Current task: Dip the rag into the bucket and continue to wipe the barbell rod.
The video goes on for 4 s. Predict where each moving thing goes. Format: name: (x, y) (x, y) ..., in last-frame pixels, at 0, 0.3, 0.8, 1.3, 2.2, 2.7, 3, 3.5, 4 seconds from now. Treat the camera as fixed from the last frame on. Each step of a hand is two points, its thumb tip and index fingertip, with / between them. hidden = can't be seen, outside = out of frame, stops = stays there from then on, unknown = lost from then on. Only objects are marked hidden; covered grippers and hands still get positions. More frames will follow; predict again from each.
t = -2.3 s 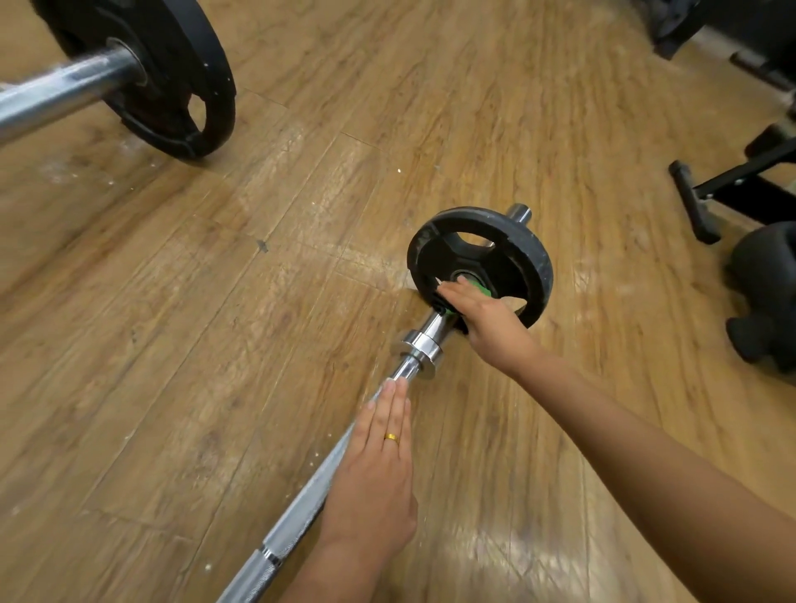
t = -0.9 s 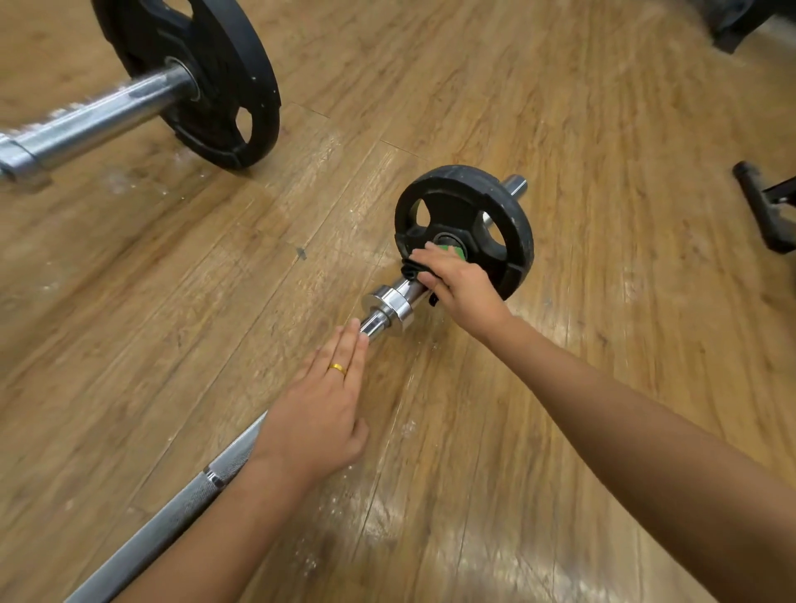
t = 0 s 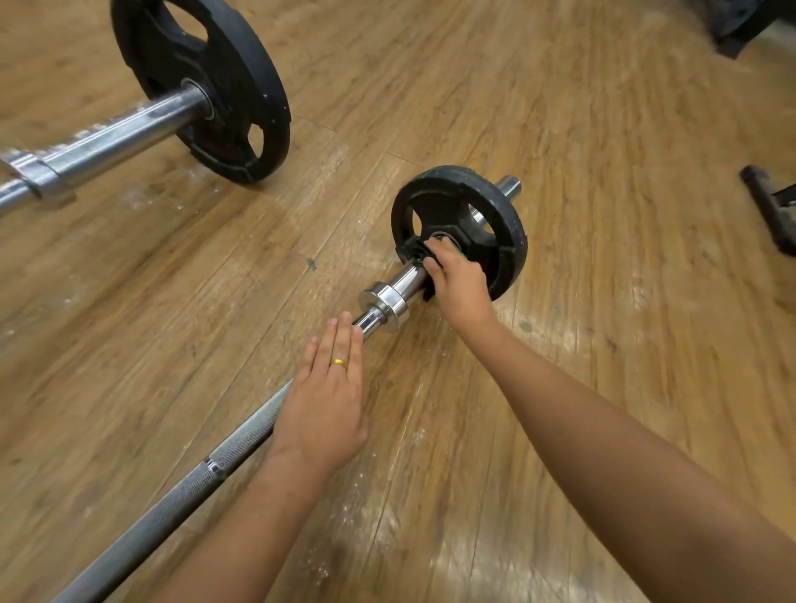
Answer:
green and black rag: (423, 259) (421, 258) (413, 262) (402, 255) (412, 241) (481, 161) (493, 141) (464, 183) (465, 192)
barbell with medium black plates: (388, 301) (386, 301) (382, 297) (363, 285) (388, 256) (410, 228) (418, 223) (411, 236) (411, 242)
left hand: (362, 397)/(349, 321) (364, 395)/(349, 319) (355, 393)/(345, 313) (346, 378)/(331, 299) (398, 299)/(379, 240) (418, 292)/(427, 231) (403, 267)/(418, 208) (434, 254)/(403, 232) (429, 260)/(398, 237)
right hand: (430, 261)/(429, 240) (429, 262)/(430, 239) (418, 273)/(411, 247) (401, 257)/(393, 235) (417, 246)/(407, 214) (499, 177)/(488, 134) (512, 147)/(488, 130) (462, 191)/(450, 179) (468, 192)/(452, 185)

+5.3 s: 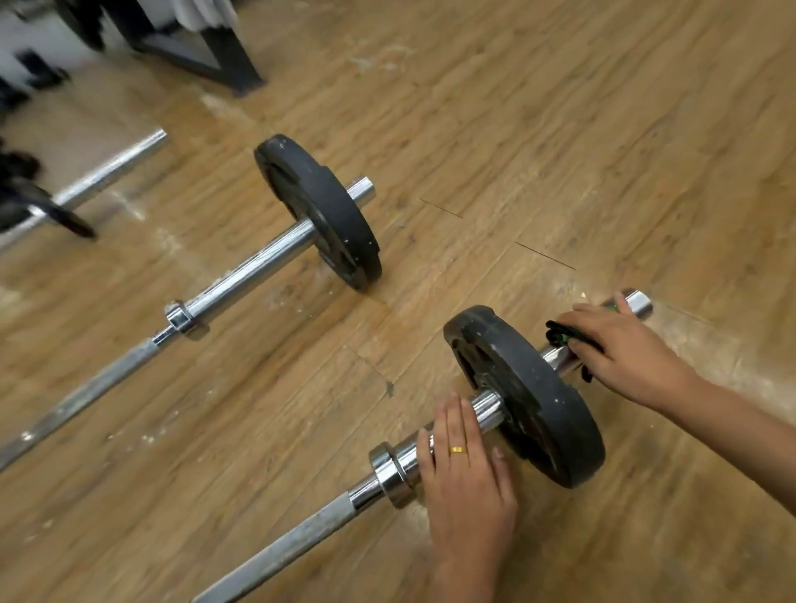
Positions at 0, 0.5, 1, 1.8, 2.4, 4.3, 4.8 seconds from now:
green and black rag: (573, 337) (580, 337) (586, 343) (616, 352) (635, 371) (642, 465) (709, 457)
barbell with medium black plates: (476, 415) (478, 419) (481, 423) (498, 448) (508, 464) (551, 528) (563, 539)
left hand: (496, 452)/(465, 404) (500, 459)/(464, 411) (505, 460)/(470, 410) (521, 471)/(478, 421) (534, 509)/(481, 452) (575, 580)/(521, 500) unknown
right hand: (576, 341)/(558, 329) (583, 342)/(565, 329) (588, 350)/(569, 326) (631, 356)/(606, 331) (649, 378)/(621, 352) (664, 486)/(625, 439) (726, 468)/(689, 431)

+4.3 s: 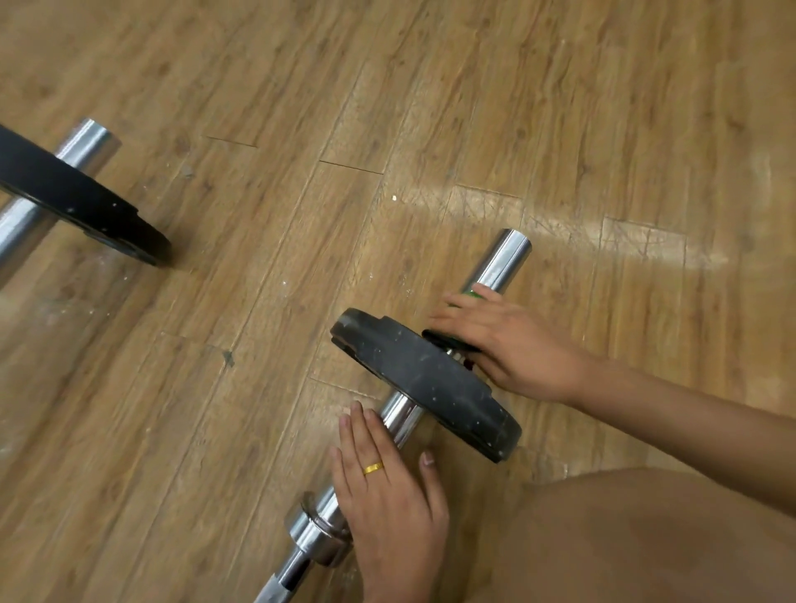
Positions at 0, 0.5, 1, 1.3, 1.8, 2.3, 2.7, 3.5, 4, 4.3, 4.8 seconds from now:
green and black rag: (450, 337) (496, 309) (506, 284) (471, 288) (412, 302) (399, 284) (422, 240) (417, 232) (378, 215) (377, 217) (374, 227)
barbell with medium black plates: (391, 423) (401, 427) (413, 432) (390, 416) (353, 384) (332, 377) (329, 374) (319, 366) (291, 345) stops
right hand: (469, 347)/(433, 321) (508, 313)/(480, 293) (513, 290)/(490, 261) (480, 297)/(456, 270) (420, 309)/(396, 286) (413, 292)/(384, 265) (431, 244)/(411, 215) (425, 246)/(407, 215) (394, 223)/(366, 193) (394, 219)/(365, 194) (386, 236)/(360, 211)

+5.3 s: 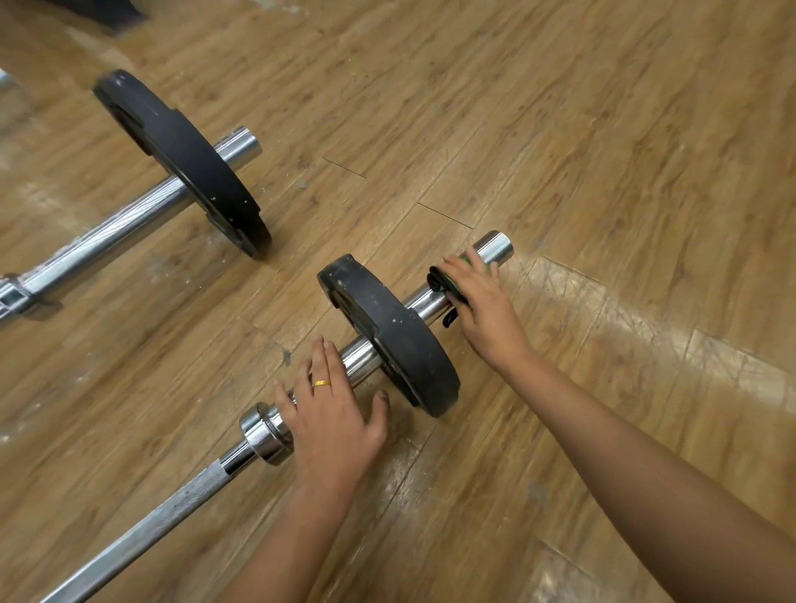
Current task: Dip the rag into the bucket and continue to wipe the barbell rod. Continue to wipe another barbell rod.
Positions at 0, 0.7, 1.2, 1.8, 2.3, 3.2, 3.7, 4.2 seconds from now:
green and black rag: (445, 285) (423, 244) (436, 252) (439, 263) (387, 224) outside outside hidden
barbell with medium black plates: (353, 364) (318, 328) (324, 342) (354, 374) outside stops
left hand: (379, 394)/(328, 351) (321, 336)/(291, 331) (336, 351)/(300, 338) (380, 411)/(326, 360) (321, 346)/(273, 281) outside unknown
right hand: (457, 297)/(439, 263) (432, 255)/(418, 224) (454, 272)/(430, 233) (456, 269)/(428, 248) (399, 227)/(373, 208) outside outside unknown

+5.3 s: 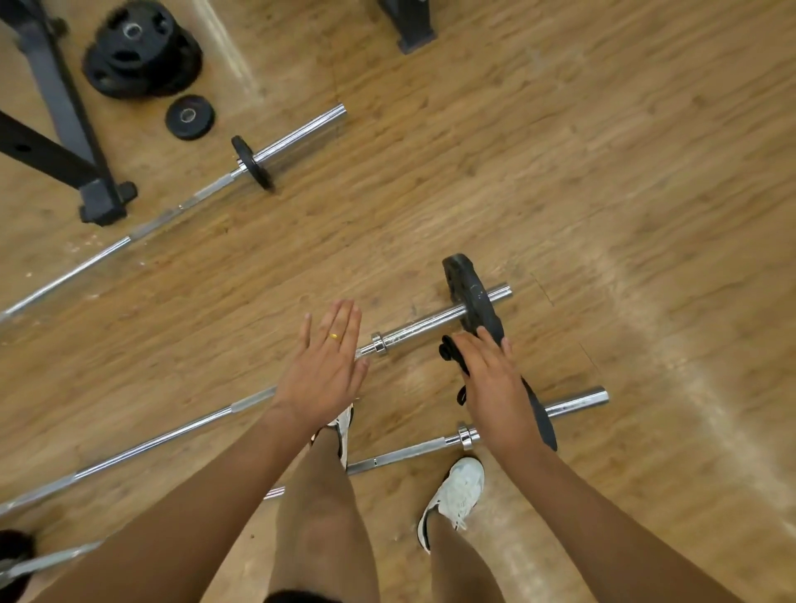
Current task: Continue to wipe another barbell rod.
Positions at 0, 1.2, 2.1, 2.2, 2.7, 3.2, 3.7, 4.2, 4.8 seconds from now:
green and black rag: (454, 354) (445, 303) (512, 281) (510, 279) (511, 280) (511, 281) (512, 282) (502, 284) (489, 286)
barbell with large black plates: (249, 402) (249, 402) (249, 402) (249, 402) (249, 402) (456, 309) (455, 307) (453, 302) (451, 299)
left hand: (362, 355)/(348, 313) (335, 288)/(346, 259) (411, 313)/(412, 292) (425, 317)/(426, 295) (435, 324)/(447, 307) (431, 324)/(448, 304) (433, 322)/(448, 301) (437, 313)/(446, 299) (433, 312)/(443, 295)
right hand: (474, 383)/(457, 336) (459, 322)/(445, 270) (522, 289)/(514, 269) (517, 285)/(511, 270) (491, 288)/(486, 285) (492, 295)/(493, 281) (491, 289)/(492, 274) (485, 290)/(485, 274) (491, 293)/(486, 280)

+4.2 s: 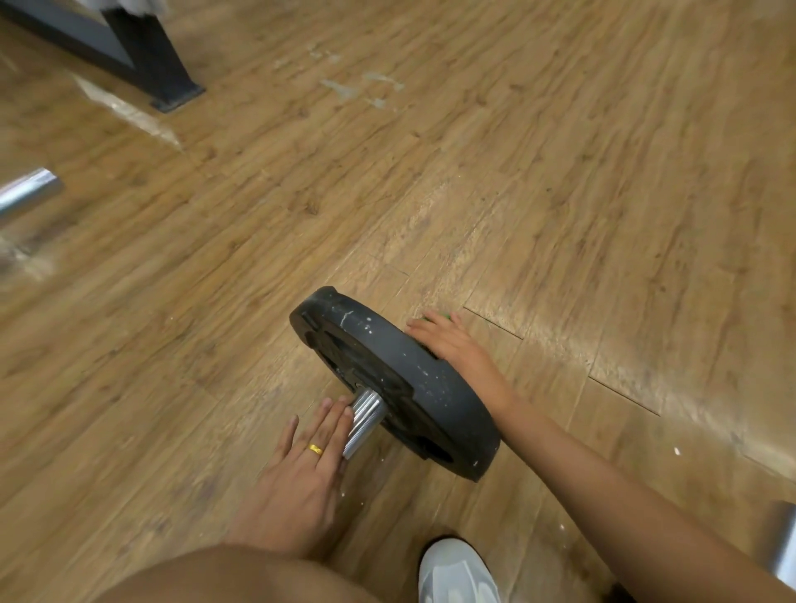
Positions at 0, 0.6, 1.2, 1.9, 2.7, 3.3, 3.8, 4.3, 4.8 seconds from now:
green and black rag: (438, 331) (420, 344) (407, 335) (428, 355) (433, 356) (466, 377) (474, 382) hidden hidden
barbell with large black plates: (366, 409) (371, 403) (384, 413) (419, 430) (426, 453) (451, 481) (472, 501) (491, 526) (512, 529)
left hand: (340, 454)/(347, 410) (331, 455)/(338, 404) (335, 465)/(344, 408) (360, 487)/(371, 431) (369, 498)/(376, 439) (401, 526)/(397, 457) (422, 559)/(421, 482) (436, 587)/(436, 507) outside/(450, 529)
right hand: (416, 357)/(402, 326) (429, 356)/(409, 334) (416, 338)/(399, 316) (436, 360)/(416, 333) (440, 368)/(426, 344) (467, 383)/(446, 360) (467, 389)/(448, 369) (495, 412)/(474, 385) (507, 420)/(486, 392)

